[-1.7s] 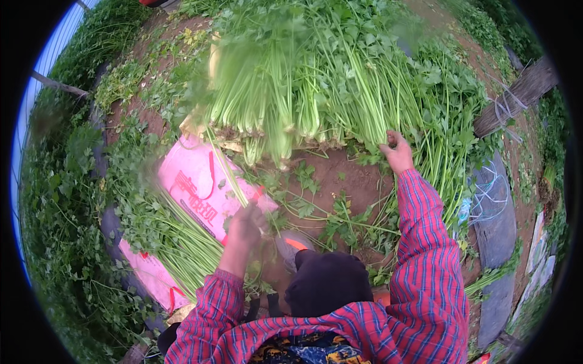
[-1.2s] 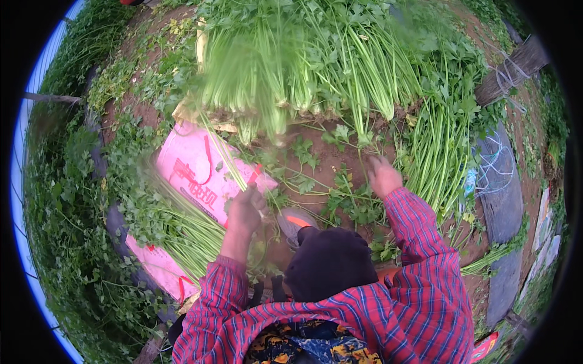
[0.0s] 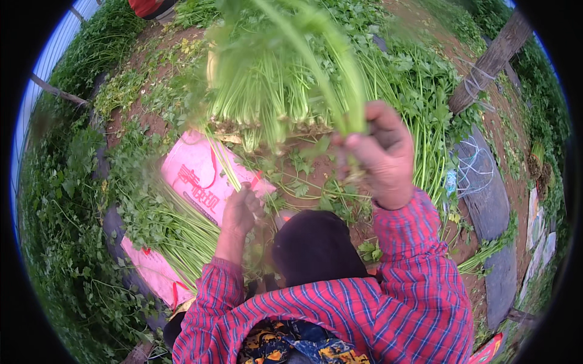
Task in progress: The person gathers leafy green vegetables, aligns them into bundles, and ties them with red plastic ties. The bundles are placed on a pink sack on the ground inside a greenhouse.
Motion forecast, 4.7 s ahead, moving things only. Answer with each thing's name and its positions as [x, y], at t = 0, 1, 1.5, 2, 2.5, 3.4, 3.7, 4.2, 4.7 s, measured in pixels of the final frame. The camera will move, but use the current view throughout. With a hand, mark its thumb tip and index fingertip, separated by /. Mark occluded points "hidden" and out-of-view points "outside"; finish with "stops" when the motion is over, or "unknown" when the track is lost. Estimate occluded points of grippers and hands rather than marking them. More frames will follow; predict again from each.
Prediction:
bunch of celery stalks: [225, 164] [223, 161] [226, 157] [227, 159] [224, 158] [249, 153] [264, 155] [262, 155] [256, 159]
leafy celery plant: hidden [370, 82] [354, 83] [390, 85] [374, 64] [300, 124] [298, 133] [294, 136] [298, 126]
left hand: [245, 186]/[247, 185] [245, 191]/[247, 191] [248, 189]/[249, 189] [249, 190]/[250, 191] [246, 188]/[247, 186] [280, 180]/[277, 180] [297, 179]/[290, 178] [289, 172]/[286, 170] [281, 186]/[283, 186]
right hand: [349, 143]/[350, 122] [364, 112]/[371, 106] [354, 103]/[361, 101] [405, 109]/[411, 109] [381, 86]/[395, 80] [301, 172]/[303, 169] [304, 174]/[304, 172] [365, 241]/[367, 232] [291, 151]/[290, 146]

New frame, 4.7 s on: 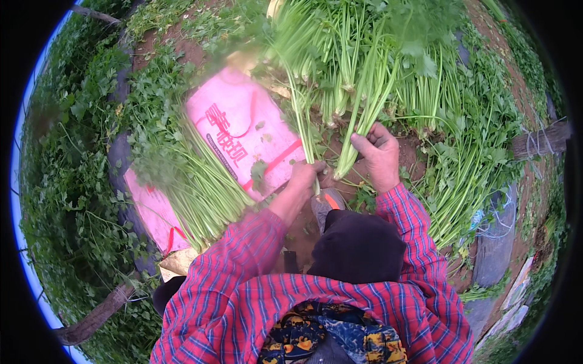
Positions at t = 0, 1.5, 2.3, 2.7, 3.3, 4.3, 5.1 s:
bunch of celery stalks: [303, 123] [325, 119] [323, 121] [326, 114] [322, 118] [289, 108] [283, 109]
leafy celery plant: [372, 109] [338, 119] [336, 124] hidden hidden hidden hidden
left hand: [323, 162]/[324, 161] [329, 160]/[326, 155] [326, 151]/[325, 145] [323, 157]/[322, 149] [323, 165]/[324, 154] [305, 153]/[305, 153] [299, 159]/[300, 160]
right hand: [355, 134]/[355, 127] [347, 135]/[348, 134] [371, 216]/[375, 214] [345, 123]/[347, 122] [323, 133]/[318, 133] [449, 134]/[448, 132] [441, 123]/[451, 126]

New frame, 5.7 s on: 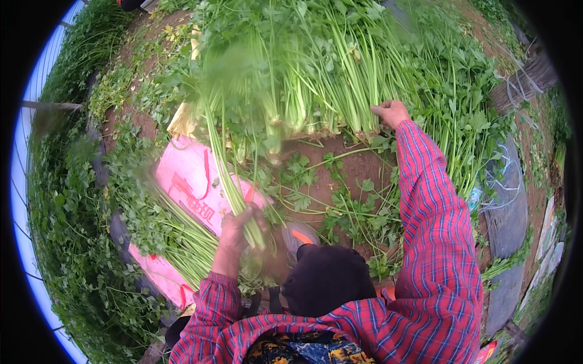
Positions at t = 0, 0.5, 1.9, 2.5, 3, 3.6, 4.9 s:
bunch of celery stalks: [223, 173] [211, 182] [250, 154] [255, 156] [255, 159] [256, 157] [265, 161]
leafy celery plant: [373, 77] [341, 54] [266, 146] [270, 144] hidden hidden hidden
left hand: [250, 209]/[254, 206] [240, 213]/[244, 211] [273, 200]/[271, 196] [273, 202]/[271, 194] [274, 205]/[271, 189] [275, 201]/[275, 189] [289, 188]/[288, 182]
right hand: [371, 108]/[379, 112] [355, 74]/[349, 72] [309, 132]/[312, 113] [272, 150]/[278, 147] [269, 177]/[273, 175] [280, 179]/[283, 179] [295, 214]/[300, 210]

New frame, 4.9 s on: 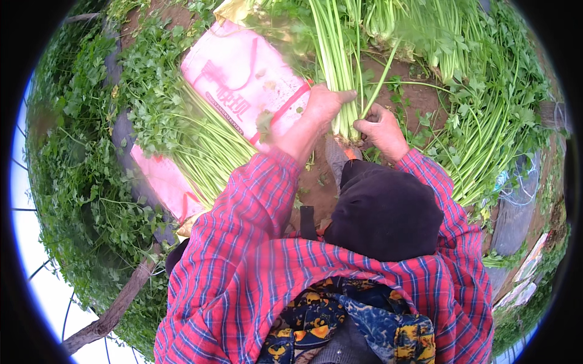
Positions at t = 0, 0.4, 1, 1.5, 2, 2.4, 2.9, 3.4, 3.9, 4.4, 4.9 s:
bunch of celery stalks: [334, 59] [338, 47] [323, 41] [309, 45] [309, 54] [318, 50] [301, 9] [292, 36] [287, 35] [286, 40] [283, 41]
thick celery plant: hidden hidden hidden hidden hidden hidden hidden [434, 27] [434, 27] outside [368, 12]
thin celery stalk: [383, 75] [435, 112] hidden hidden hidden hidden hidden hidden hidden hidden hidden
left hand: [355, 93]/[352, 88] [364, 85]/[359, 80] [344, 88]/[346, 81] [323, 92]/[324, 82] [325, 99]/[326, 90] [340, 86]/[341, 83] [325, 53]/[328, 45] [313, 78]/[314, 73] [307, 77]/[309, 72] [306, 83]/[309, 78] [302, 82]/[305, 79]
right hand: [357, 122]/[359, 120] [381, 123]/[387, 122] [434, 216]/[433, 224] [337, 71]/[342, 77] [316, 78]/[320, 81] [363, 84]/[361, 86] [389, 122]/[389, 114] [434, 72]/[448, 68] [425, 40]/[431, 42] [365, 36]/[381, 20] [439, 56]/[449, 60]

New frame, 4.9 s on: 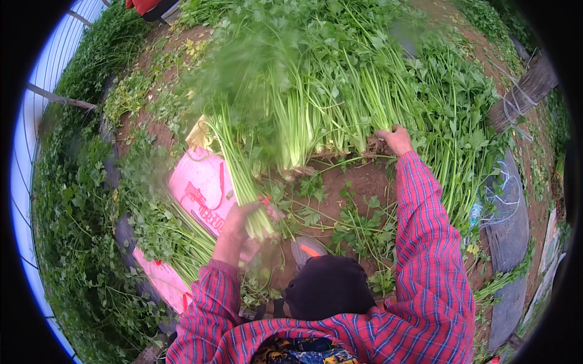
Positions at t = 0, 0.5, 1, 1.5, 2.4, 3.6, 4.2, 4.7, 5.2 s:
bunch of celery stalks: [238, 168] [238, 169] [240, 169] [239, 171] [238, 164] [255, 175] [251, 157] [256, 173] [252, 180]
leafy celery plant: hidden hidden [374, 106] [382, 91] hidden [292, 143] [288, 129] [289, 139] [289, 152]
left hand: [257, 202]/[262, 197] [257, 202]/[260, 196] [261, 204]/[265, 197] [258, 205]/[262, 198] [260, 186]/[266, 180] [289, 206]/[290, 199] [292, 204]/[292, 195] [288, 198]/[291, 190] [279, 207]/[285, 199]
right hand: [377, 132]/[390, 129] [333, 150]/[349, 136] [376, 133]/[382, 135] [391, 124]/[394, 123] unknown

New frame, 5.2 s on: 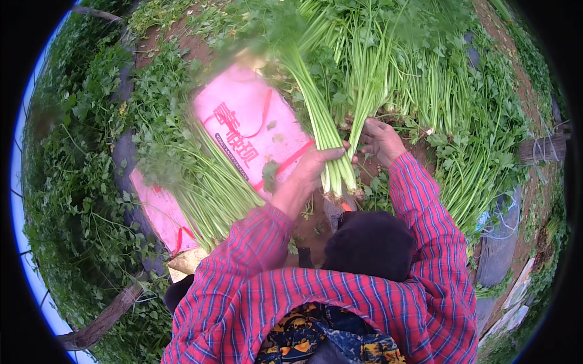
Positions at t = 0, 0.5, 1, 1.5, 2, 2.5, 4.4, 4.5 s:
bunch of celery stalks: [319, 114] [322, 111] [324, 116] [315, 122] [304, 118] [294, 119] [314, 100] [324, 101]
left hand: [343, 150]/[347, 144] [341, 153]/[342, 145] [340, 158]/[339, 149] [324, 164]/[324, 155] [313, 167]/[310, 159] [315, 168]/[313, 163] [315, 110]/[316, 106] [322, 115]/[320, 107]
right hand: [368, 121]/[359, 124] [357, 131]/[367, 129] [341, 136]/[343, 140] [329, 118]/[332, 115] [312, 139]/[311, 134] [305, 138]/[301, 131] [308, 153]/[304, 150] [311, 153]/[305, 149]

